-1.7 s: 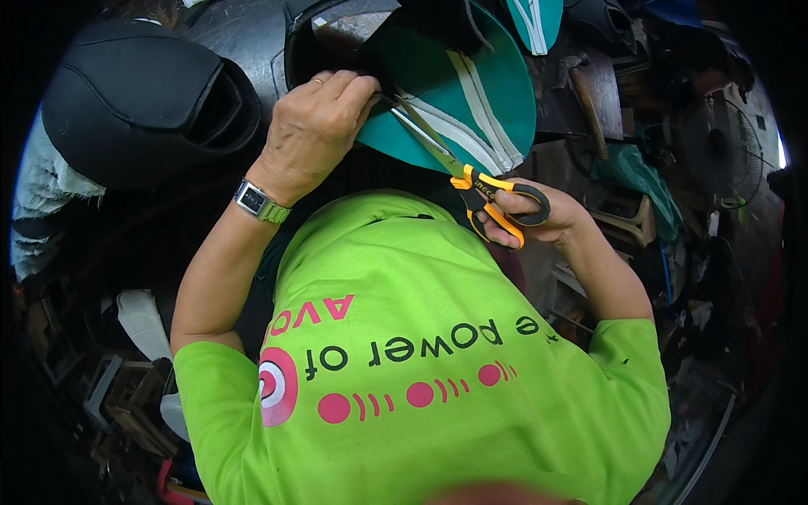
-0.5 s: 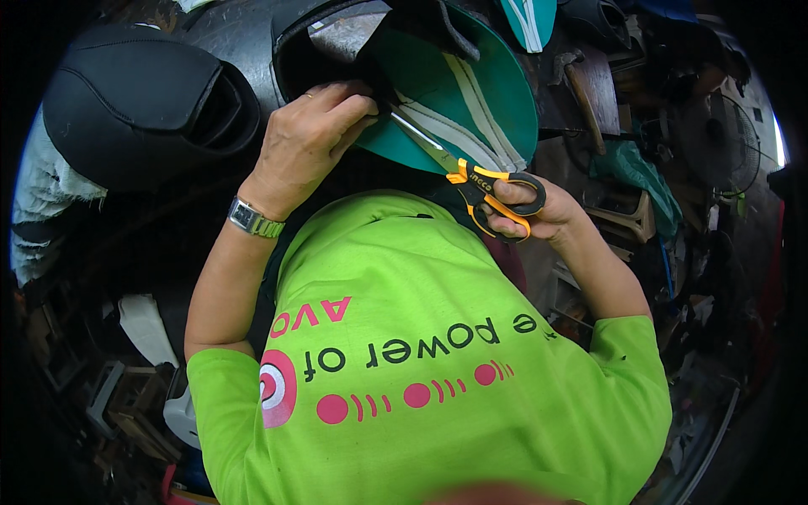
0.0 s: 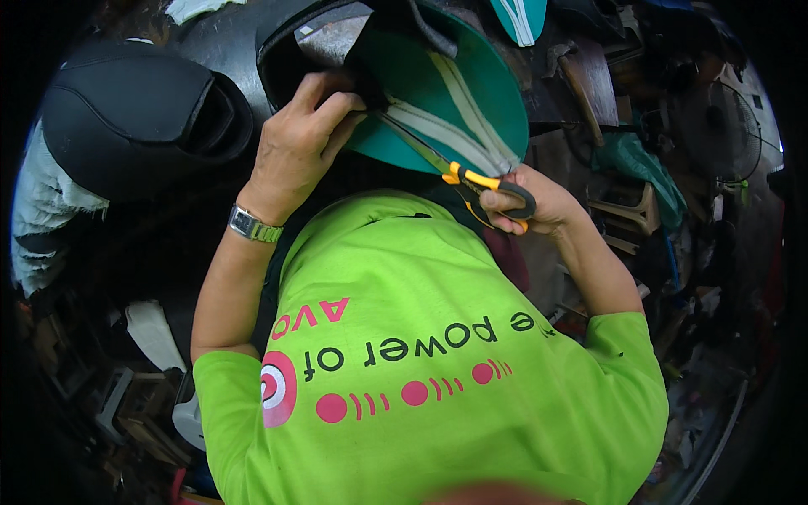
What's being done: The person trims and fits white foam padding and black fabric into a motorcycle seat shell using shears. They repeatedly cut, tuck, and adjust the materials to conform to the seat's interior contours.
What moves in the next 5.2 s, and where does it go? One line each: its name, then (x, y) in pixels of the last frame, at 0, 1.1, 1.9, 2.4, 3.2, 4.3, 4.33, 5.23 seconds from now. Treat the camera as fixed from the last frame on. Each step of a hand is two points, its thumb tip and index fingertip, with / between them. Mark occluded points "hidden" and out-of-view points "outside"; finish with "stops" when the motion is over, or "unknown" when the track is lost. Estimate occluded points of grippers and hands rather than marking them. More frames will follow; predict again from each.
orange and black scissors: (454, 172) hidden hidden hidden hidden (498, 37) stops
black shell with teal lining: (398, 69) (412, 91) (413, 87) (413, 87) (413, 87) (413, 87) (413, 87) (388, 59)
white fabric piece with black tab: hidden outside outside outside (490, 73) (421, 183) (424, 181) (400, 130)
left hand: (353, 122)/(353, 106) (372, 147)/(383, 127) outside outside outside (368, 180)/(359, 163) (369, 179)/(360, 159) (342, 125)/(358, 101)
right hand: (483, 204)/(480, 207) outside outside outside (568, 18)/outside (464, 152)/(472, 128) (470, 151)/(479, 126) (439, 82)/(424, 63)

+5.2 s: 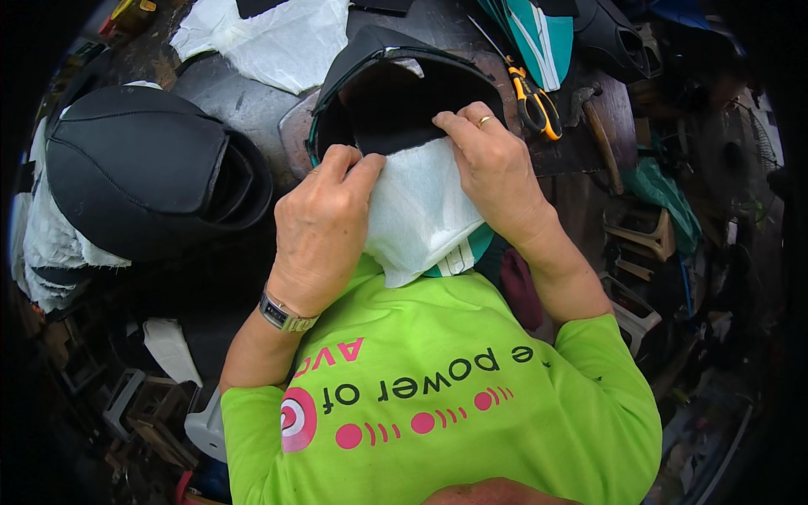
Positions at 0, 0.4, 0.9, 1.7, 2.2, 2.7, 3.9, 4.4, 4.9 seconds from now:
black shell with teal lining: (404, 114) (404, 114) (410, 112) (420, 110) (342, 121) (339, 146) (372, 120) (374, 124) (371, 53)
white fabric piece with black tab: (417, 189) (417, 190) (422, 189) (454, 204) hidden hidden (382, 195) (383, 220) (388, 184)
left hand: (358, 186)/(374, 162) (360, 186)/(373, 164) (371, 179)/(376, 166) (435, 154)/(430, 128) (333, 181)/(377, 133) (294, 172)/(342, 137) (331, 158)/(328, 123) (350, 161)/(337, 108) (330, 167)/(306, 146)
right hand: (457, 137)/(442, 117) (457, 138)/(442, 117) (454, 131)/(440, 100) (496, 162)/(514, 148) (403, 272)/(407, 226) (337, 294)/(309, 243) (441, 128)/(441, 119) (416, 180)/(440, 178) (430, 152)/(447, 85)

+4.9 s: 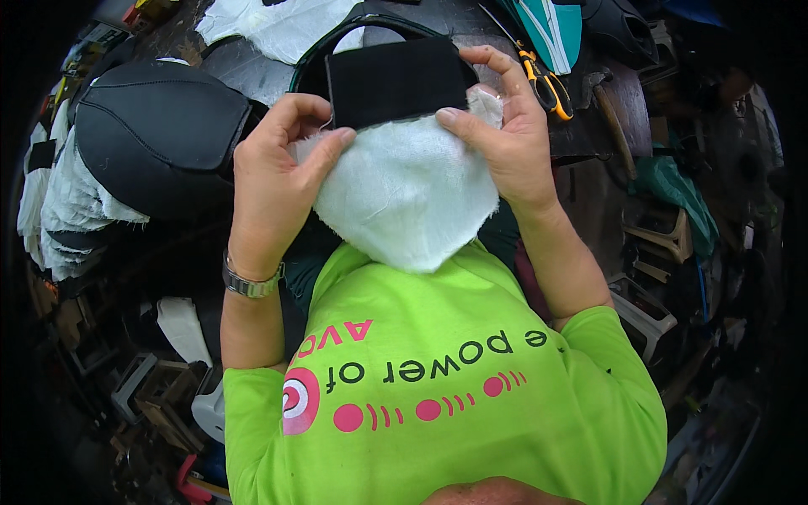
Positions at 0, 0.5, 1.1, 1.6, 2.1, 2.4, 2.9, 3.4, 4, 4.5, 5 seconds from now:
black shell with teal lining: (385, 32) (385, 32) (393, 101) (395, 105) (403, 92) (397, 93) (406, 98) (337, 118) (294, 113) (381, 83) (385, 86)
white fabric piece with black tab: (401, 151) (400, 165) (400, 169) (404, 181) (413, 189) (414, 190) (420, 170) (303, 275) (340, 297) (335, 149) (341, 158)
left hand: (347, 135)/(324, 115) (350, 163)/(366, 140) (349, 143)/(356, 128) (369, 142)/(368, 129) (411, 121)/(399, 96) (411, 128)/(402, 94) (400, 113)/(390, 78) (337, 99)/(384, 59) (370, 145)/(375, 59) (414, 158)/(415, 109) (422, 185)/(417, 114)
right hand: (442, 122)/(456, 60) (443, 135)/(426, 117) (440, 125)/(428, 111) (428, 135)/(435, 131) (425, 136)/(435, 126) (433, 119)/(426, 85) (472, 85)/(505, 41) (347, 230)/(338, 145) (363, 272)/(347, 124) (472, 127)/(444, 84) (451, 87)/(453, 77)

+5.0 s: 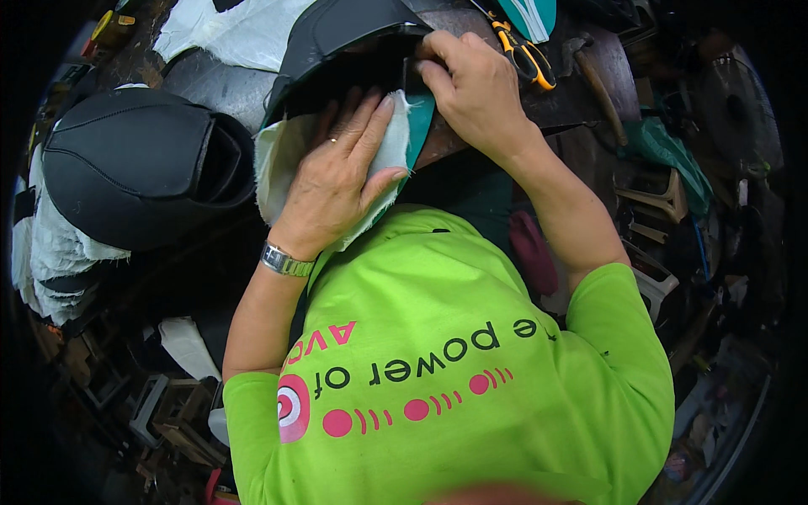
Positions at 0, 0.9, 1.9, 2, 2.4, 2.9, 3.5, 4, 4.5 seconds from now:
white fabric piece with black tab: (316, 158) (334, 162) (385, 182) (386, 181) (391, 183) (394, 181) (397, 180) (394, 180) (380, 180)
left hand: (403, 174)/(390, 101) (399, 177)/(401, 115) (387, 126)/(396, 65) (387, 127)/(398, 64) (386, 123)/(394, 60) (391, 125)/(395, 61) (392, 123)/(407, 58) (391, 119)/(402, 79) (374, 117)/(380, 99)
right hand: (422, 68)/(423, 58) (397, 72)/(396, 65) (412, 111)/(434, 102) (408, 103)/(429, 97) (407, 128)/(410, 99) (408, 102)/(413, 87) (406, 102)/(413, 77) (416, 117)/(428, 104) (407, 136)/(410, 112)

